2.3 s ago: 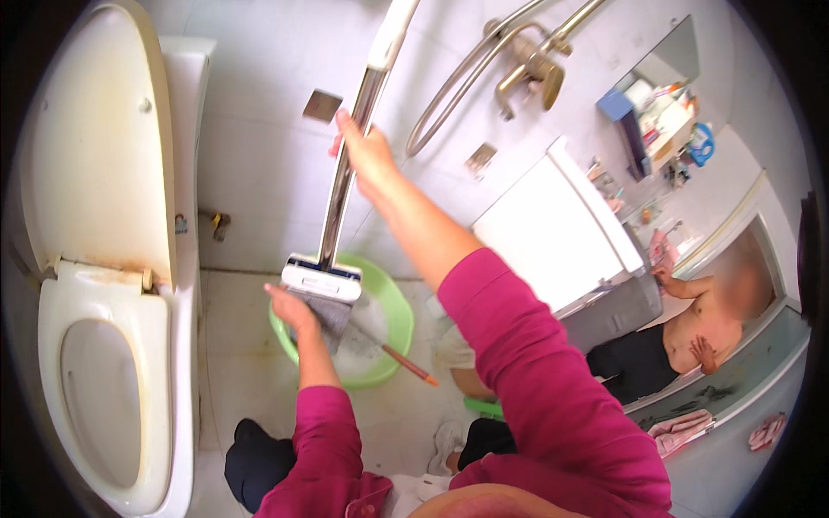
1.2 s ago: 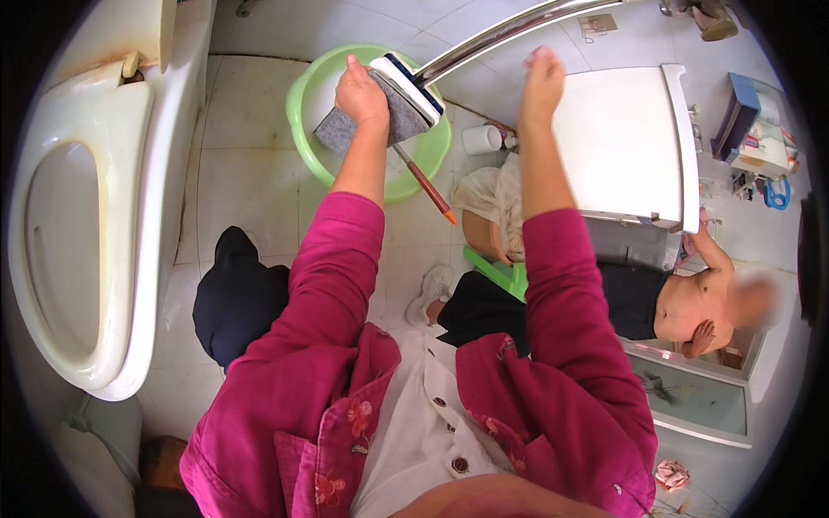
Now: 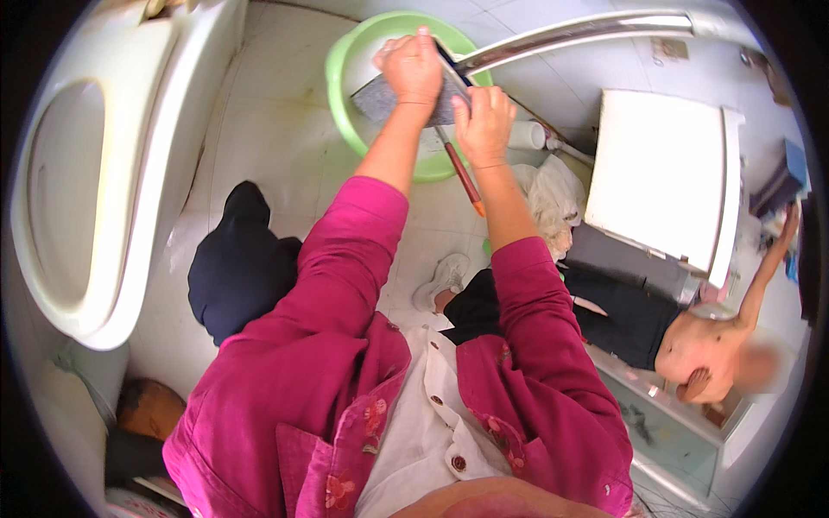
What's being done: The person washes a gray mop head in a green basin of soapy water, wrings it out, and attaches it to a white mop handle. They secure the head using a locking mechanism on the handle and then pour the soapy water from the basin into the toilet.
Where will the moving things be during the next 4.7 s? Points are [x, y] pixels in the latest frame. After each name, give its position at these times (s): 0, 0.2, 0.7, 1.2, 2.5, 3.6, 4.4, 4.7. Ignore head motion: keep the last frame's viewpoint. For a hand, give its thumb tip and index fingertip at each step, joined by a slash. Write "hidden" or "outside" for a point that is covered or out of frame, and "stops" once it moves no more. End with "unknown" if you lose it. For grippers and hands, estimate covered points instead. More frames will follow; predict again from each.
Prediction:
flat mop with gray pad: [531, 43] [521, 51] [520, 46] [611, 42] outside [353, 39] stops
green plastic basin: [376, 71] [376, 71] [376, 71] [376, 71] [376, 71] [412, 102] [418, 100] [421, 101]
red-handled toilet brush: [453, 158] [453, 158] [453, 158] [453, 158] [453, 158] [431, 134] [494, 160] [509, 162]
left hand: [429, 33]/[432, 51] [438, 35]/[438, 55] [383, 64]/[372, 68] [417, 79]/[427, 78] [385, 5]/outside [338, 129]/[345, 134] [341, 124]/[347, 131] [341, 118]/[337, 122]
right hand: [453, 100]/[469, 99] [452, 87]/[469, 95] [466, 71]/[498, 66] [592, 12]/[569, 22] outside [451, 192]/[460, 193] [488, 224]/[499, 229] [485, 213]/[495, 220]

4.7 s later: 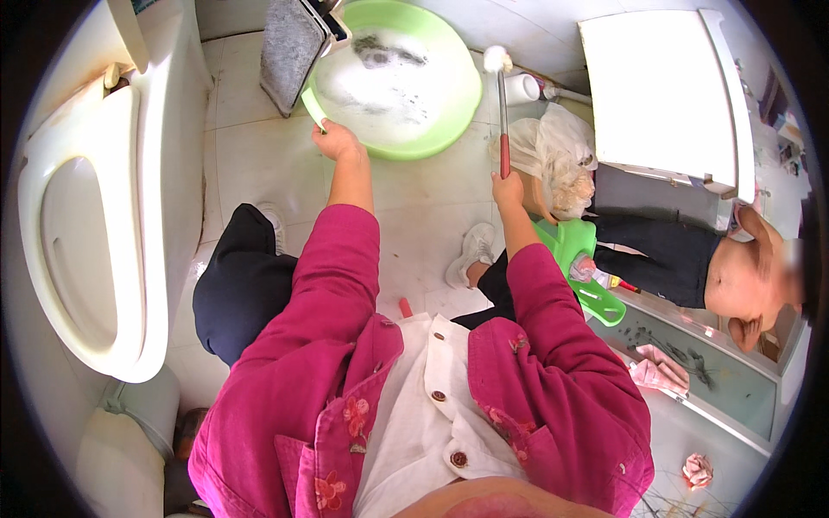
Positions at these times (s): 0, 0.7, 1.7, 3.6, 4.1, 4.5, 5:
green plastic basin: [391, 80] [394, 95] [411, 205] outside outside [179, 505] [160, 494]
red-handled toilet brush: [503, 117] [493, 139] stops
left hand: [322, 120]/[322, 125] [361, 146]/[351, 149] [355, 144]/[338, 132] unknown
right hand: [494, 174]/[506, 179] [443, 148]/[446, 150] [438, 264]/[442, 266] [769, 190]/[741, 155] [173, 309]/[170, 284] [133, 333]/[138, 314] [119, 283]/[126, 269]

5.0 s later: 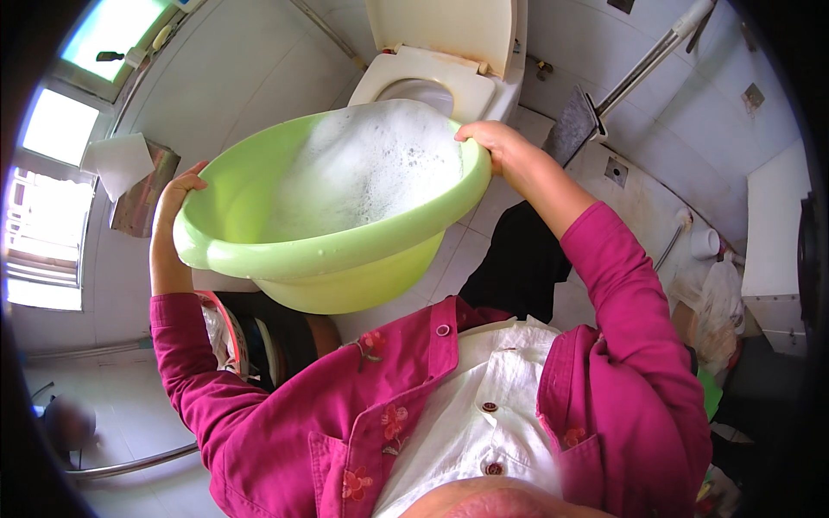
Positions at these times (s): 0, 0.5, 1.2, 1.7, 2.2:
green plastic basin: [337, 207] [343, 185] [351, 158] [350, 143] [335, 180]
cream toilet lid: [440, 28] [440, 28] [440, 28] [440, 28] [383, 81]
left hand: [203, 181]/[212, 160] [211, 148]/[218, 137] [222, 86]/[231, 79] [218, 71]/[219, 77] [221, 88]/[231, 77]
right hand: [455, 135]/[450, 142] [456, 118]/[457, 122] [470, 120]/[485, 116] [464, 111]/[475, 111] [462, 65]/[456, 86]

